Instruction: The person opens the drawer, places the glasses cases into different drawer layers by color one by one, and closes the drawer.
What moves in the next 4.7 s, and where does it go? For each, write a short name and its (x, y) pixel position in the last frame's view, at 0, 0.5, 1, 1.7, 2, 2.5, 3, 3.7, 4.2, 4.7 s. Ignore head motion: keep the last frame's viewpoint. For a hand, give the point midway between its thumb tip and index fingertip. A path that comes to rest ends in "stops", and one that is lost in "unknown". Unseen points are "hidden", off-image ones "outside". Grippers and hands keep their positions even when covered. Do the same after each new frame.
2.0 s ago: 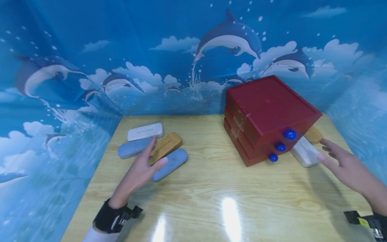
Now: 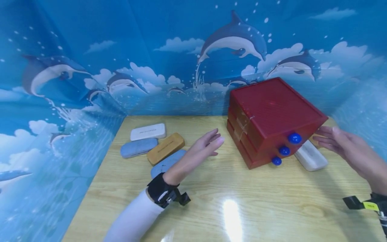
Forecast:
red plastic drawer cabinet: (272, 119) (272, 119) (272, 119) (272, 119) (272, 119) (268, 120) (265, 119) (256, 120) (252, 120) (248, 119)
red drawer with blue knob: (291, 136) (291, 136) (291, 136) (291, 137) (290, 137) (285, 137) (277, 137) (264, 138) (258, 138) (251, 138)
left hand: (218, 133) (232, 129) (248, 128) (253, 125) (255, 125) (252, 126) (250, 125) (237, 124) (232, 125) (225, 125)
right hand: (322, 128) (321, 122) (316, 117) (308, 114) (306, 114) (302, 118) (298, 121) (286, 122) (279, 124) (271, 123)

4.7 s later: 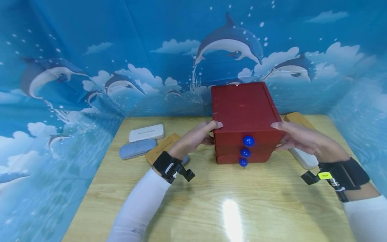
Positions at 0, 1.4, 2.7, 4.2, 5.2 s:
red plastic drawer cabinet: (244, 120) (233, 119) (225, 118) stops
red drawer with blue knob: (248, 138) (233, 137) (225, 135) stops
left hand: (222, 126) (209, 122) (202, 120) (202, 120) (198, 144)
right hand: (267, 124) (253, 125) (245, 124) (246, 122) (249, 123)

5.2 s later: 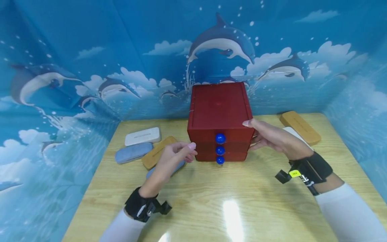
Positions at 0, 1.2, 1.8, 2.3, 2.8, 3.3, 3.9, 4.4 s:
red drawer with blue knob: (220, 136) (220, 136) (217, 135) (217, 137) (218, 139) (218, 143) (219, 146) (219, 149)
left hand: (193, 147) (223, 140) (220, 141) (220, 145) (221, 149) (221, 155) (221, 164) (222, 171)

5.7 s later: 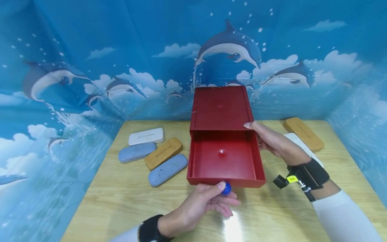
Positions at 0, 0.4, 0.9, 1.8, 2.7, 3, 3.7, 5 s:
left hand: (229, 190) (229, 194) (229, 196) (229, 198) (198, 203) (184, 177) (177, 165) (179, 161)

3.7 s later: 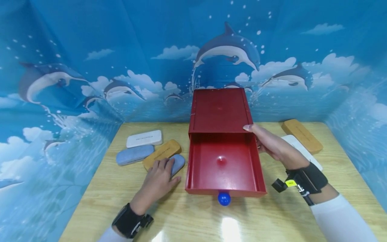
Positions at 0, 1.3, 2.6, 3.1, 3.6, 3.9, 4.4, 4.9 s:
blue glasses case: (169, 169) (171, 170) (164, 157) (159, 144) (173, 139) (185, 136) (211, 139) (228, 144)
left hand: (176, 168) (178, 164) (171, 151) (169, 137) (181, 134) (193, 133) (220, 140) (236, 147)

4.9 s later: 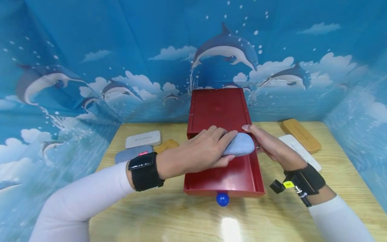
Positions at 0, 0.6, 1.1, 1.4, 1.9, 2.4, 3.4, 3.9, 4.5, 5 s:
left hand: (234, 148) (237, 152) (236, 152) (236, 153) (234, 148) (233, 149) (239, 157) (216, 147) (183, 134) (158, 133)

